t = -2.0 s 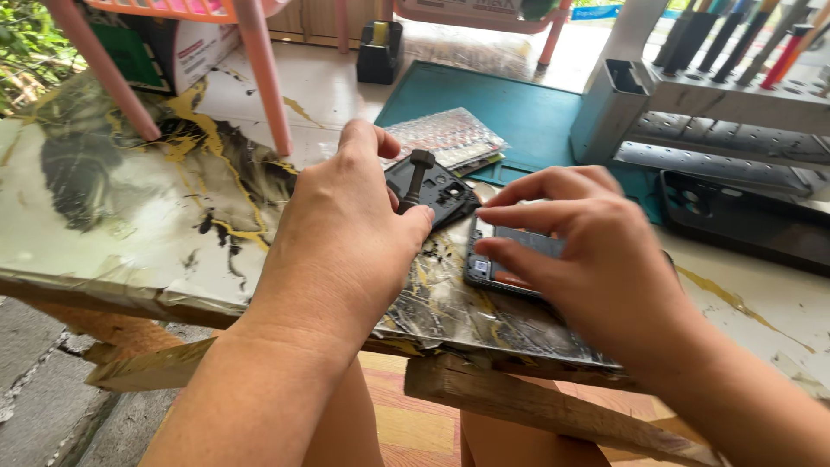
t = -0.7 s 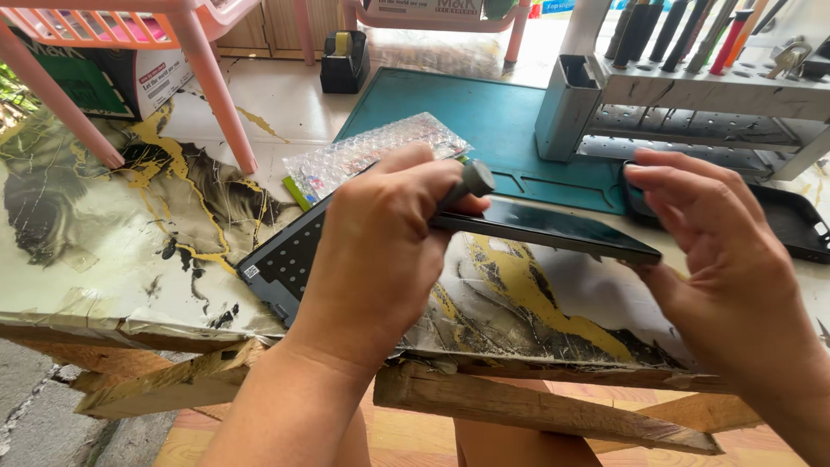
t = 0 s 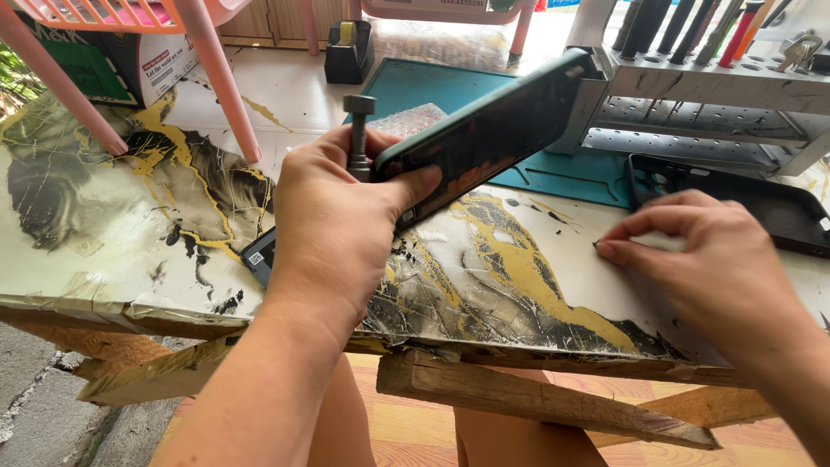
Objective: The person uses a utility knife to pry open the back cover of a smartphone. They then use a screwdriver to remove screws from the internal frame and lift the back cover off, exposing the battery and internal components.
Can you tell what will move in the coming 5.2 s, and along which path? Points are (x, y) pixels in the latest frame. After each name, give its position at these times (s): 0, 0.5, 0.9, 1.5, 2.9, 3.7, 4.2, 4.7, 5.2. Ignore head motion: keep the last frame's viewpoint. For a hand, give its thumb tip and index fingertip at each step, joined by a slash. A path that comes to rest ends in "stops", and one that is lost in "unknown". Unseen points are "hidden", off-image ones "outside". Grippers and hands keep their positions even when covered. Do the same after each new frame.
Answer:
smartphone: (482, 140) (464, 159) (508, 223) (622, 271) (604, 269) (603, 266) (643, 262) (757, 250) (667, 244)
small gray screwdriver: (358, 145) (336, 165) (377, 192) (505, 199) (525, 197) stops
black and orange pry knife: hidden hidden hidden hidden hidden (416, 72) (490, 303) (517, 362) (505, 246)
left hand: (431, 173)/(418, 159) (416, 168)/(381, 173) (442, 204)/(420, 216) (540, 209)/(522, 235) (466, 175)/(455, 160) outside (551, 233)/(554, 241) (574, 259)/(554, 271) (499, 191)/(491, 194)
right hand: (598, 254)/(611, 251) (490, 244)/(492, 232) (608, 262)/(614, 181) (600, 335)/(596, 213) (566, 335)/(593, 218) (564, 338)/(592, 227) (644, 307)/(605, 216) (740, 227)/(679, 243) (701, 189)/(683, 218)

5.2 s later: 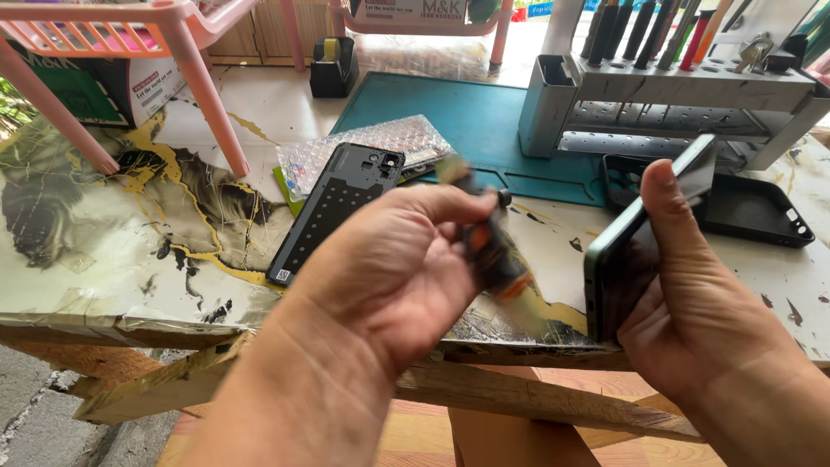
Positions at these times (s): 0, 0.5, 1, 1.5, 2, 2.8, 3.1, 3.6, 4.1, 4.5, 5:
smartphone: (642, 240) (625, 240) (618, 236) (617, 238) (615, 242) (610, 232) (612, 232) (614, 232) (612, 230) (598, 238) (612, 227)
black and orange pry knife: (486, 246) (453, 198) (451, 171) (451, 179) (468, 185) (505, 231) (500, 259) (533, 216) (511, 150) (487, 147) (530, 154)
left hand: (478, 194)/(472, 198) (495, 183)/(450, 194) (525, 229)/(492, 204) (524, 243)/(497, 200) (526, 253)/(503, 229) (519, 268)/(507, 190) (513, 264)/(500, 229) (532, 240)/(524, 208) (549, 184)/(526, 150) (555, 180)/(528, 165) (559, 187)/(524, 95)
right hand: (669, 186)/(657, 214) (613, 189)/(607, 212) (605, 194)/(603, 216) (601, 194)/(601, 216) (583, 199)/(597, 211) (559, 209)/(579, 218) (558, 215)/(629, 236) (581, 197)/(625, 232) (582, 193)/(603, 229) (602, 181)/(588, 230) (598, 185)/(585, 223)

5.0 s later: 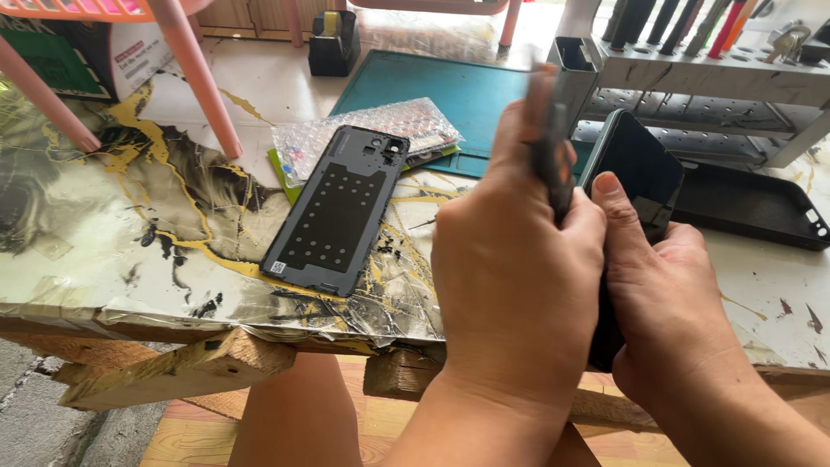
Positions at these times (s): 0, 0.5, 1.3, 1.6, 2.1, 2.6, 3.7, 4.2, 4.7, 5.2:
smartphone: (625, 227) (629, 221) (590, 255) (587, 255) (591, 278) (592, 254) (572, 269) (548, 269) (555, 270) (551, 284)
black and orange pry knife: (549, 145) (592, 119) (432, 104) (433, 105) (483, 38) (524, 161) (465, 115) (459, 139) (436, 140) (446, 154)
left hand: (579, 184)/(545, 78) (581, 156)/(591, 118) (520, 104)/(507, 110) (522, 106)/(513, 120) (517, 101)/(506, 90) (514, 147)/(518, 165) (495, 171)/(485, 187) (481, 186)/(449, 202) (474, 188)/(455, 210) (475, 197)/(433, 217)
right hand: (614, 181)/(595, 221) (612, 183)/(611, 217) (601, 184)/(582, 247) (596, 185)/(568, 229) (583, 191)/(570, 240) (607, 184)/(565, 221) (525, 228)/(586, 237) (494, 249)/(588, 226) (499, 243)/(585, 227) (490, 258)/(571, 242)

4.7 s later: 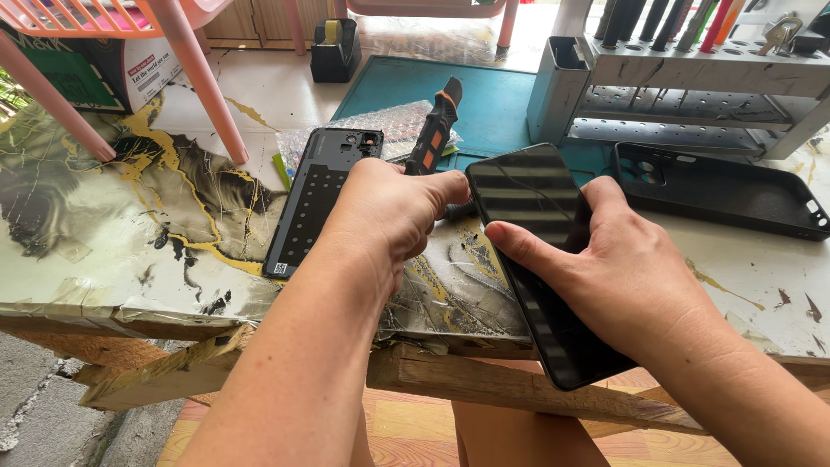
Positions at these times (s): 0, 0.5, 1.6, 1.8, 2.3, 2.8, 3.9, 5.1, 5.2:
smartphone: (551, 263) (547, 276) (553, 266) (553, 267) (541, 273) (553, 267) (564, 262) (611, 225) (610, 228)
black and orange pry knife: (431, 140) (442, 153) (444, 142) (443, 142) (455, 158) (432, 152) (386, 170) (523, 125) (526, 133)
left hand: (469, 185)/(452, 207) (471, 194)/(431, 215) (475, 183)/(459, 199) (465, 193)/(445, 209) (475, 198)/(440, 214) (464, 188)/(441, 213) (416, 210)/(393, 230) (588, 102)/(530, 100) (592, 111)/(531, 103)
right hand: (495, 238)/(582, 221) (486, 252)/(567, 235) (496, 238)/(577, 224) (496, 242)/(577, 227) (485, 254)/(569, 233) (500, 237)/(575, 228) (507, 226)/(574, 225) (627, 151)/(594, 198) (629, 161)/(590, 202)

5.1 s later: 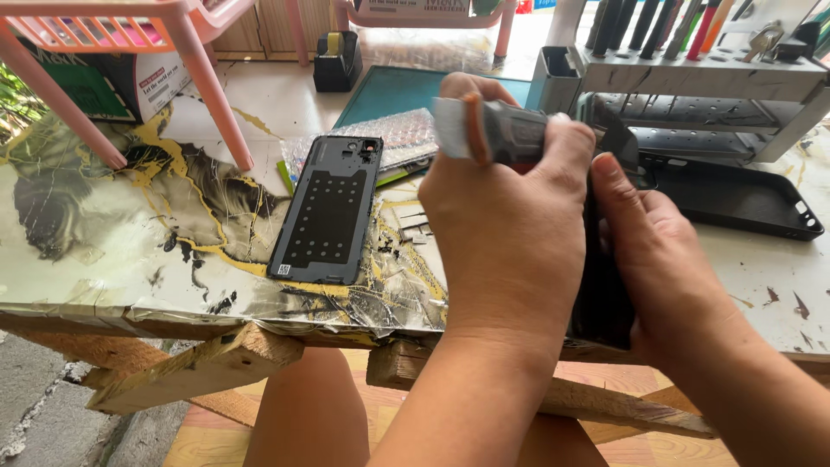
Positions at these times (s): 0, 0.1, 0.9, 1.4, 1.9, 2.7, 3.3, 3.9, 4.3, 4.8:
smartphone: (603, 227) (602, 229) (607, 323) (587, 234) (587, 242) (583, 245) (560, 251) (557, 255) (552, 264) (581, 245)
black and orange pry knife: (512, 132) (515, 139) (629, 233) (483, 153) (492, 118) (500, 109) (448, 141) (390, 137) (354, 113) (349, 109)
left hand: (571, 111)/(518, 110) (575, 119)/(519, 112) (599, 186)/(623, 150) (547, 122)/(545, 116) (543, 90)/(530, 80) (545, 87)/(536, 89) (486, 120)/(477, 124) (463, 125)/(458, 125) (445, 125)/(435, 119) (433, 103)/(424, 94)
right hand: (616, 156)/(587, 202) (617, 166)/(583, 205) (571, 236)/(581, 203) (590, 177)/(575, 208) (581, 173)/(569, 211) (570, 178)/(567, 211) (519, 213)/(580, 232) (520, 213)/(556, 222) (512, 240)/(551, 228) (566, 209)/(562, 220)

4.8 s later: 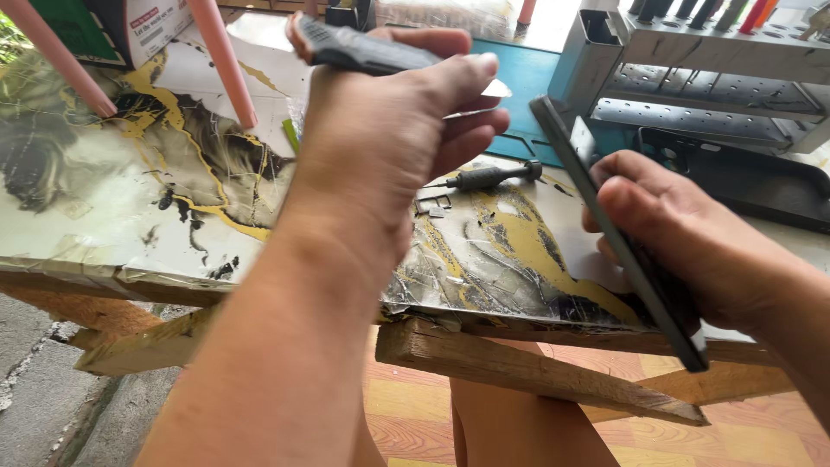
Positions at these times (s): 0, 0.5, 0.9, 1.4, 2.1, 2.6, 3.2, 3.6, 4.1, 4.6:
smartphone: (617, 233) (614, 243) (612, 251) (607, 262) (592, 260) (541, 243) (663, 183) (655, 194) (640, 201) (632, 195)
black and orange pry knife: (383, 57) (414, 60) (436, 113) (446, 196) (383, 151) (444, 129) (516, 65) (463, 272) (502, 298) (544, 323)
left hand: (485, 54)/(470, 46) (516, 78)/(505, 77) (507, 146)/(493, 138) (503, 174)/(494, 171) (474, 162)/(464, 153) (494, 215)/(456, 194) (602, 106)/(556, 180) (536, 208)/(527, 192) (549, 226)/(532, 203) (545, 238)/(536, 193)
right hand: (612, 192)/(593, 206) (578, 238)/(601, 194) (558, 279)/(604, 207) (551, 297)/(600, 218) (568, 328)/(576, 200) (559, 305)/(527, 187) (680, 82)/(652, 136) (670, 96)/(639, 147) (661, 114)/(648, 176) (656, 116)/(637, 193)

